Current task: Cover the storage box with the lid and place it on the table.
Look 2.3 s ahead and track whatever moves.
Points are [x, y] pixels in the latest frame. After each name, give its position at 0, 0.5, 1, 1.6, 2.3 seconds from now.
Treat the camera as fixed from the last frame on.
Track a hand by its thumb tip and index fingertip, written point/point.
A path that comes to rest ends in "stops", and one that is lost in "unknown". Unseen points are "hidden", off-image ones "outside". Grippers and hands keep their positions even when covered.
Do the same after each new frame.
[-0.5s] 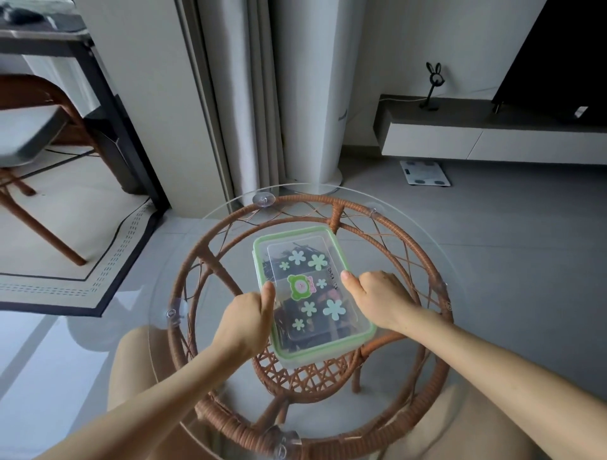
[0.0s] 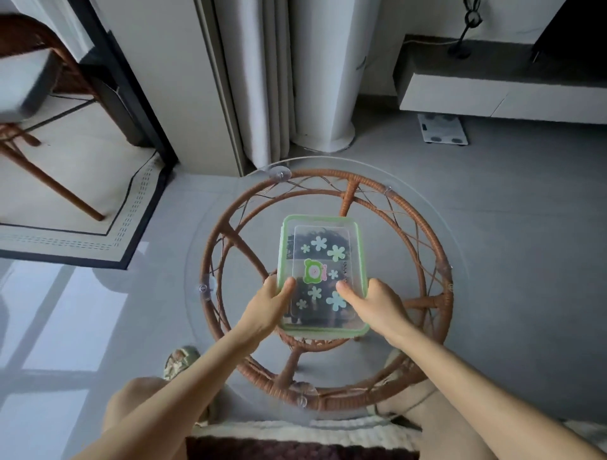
clear storage box with green-rimmed floral lid: [322, 276] [170, 361] [157, 368] [279, 306] [305, 292]
left hand: [295, 275]/[289, 279] [140, 425]/[143, 377] [140, 400]/[137, 382] [266, 326]/[268, 315] [282, 301]/[281, 294]
right hand: [336, 279]/[349, 289] [208, 362]/[220, 366] [287, 314]/[300, 284] [316, 302]/[315, 273] [335, 286]/[341, 266]

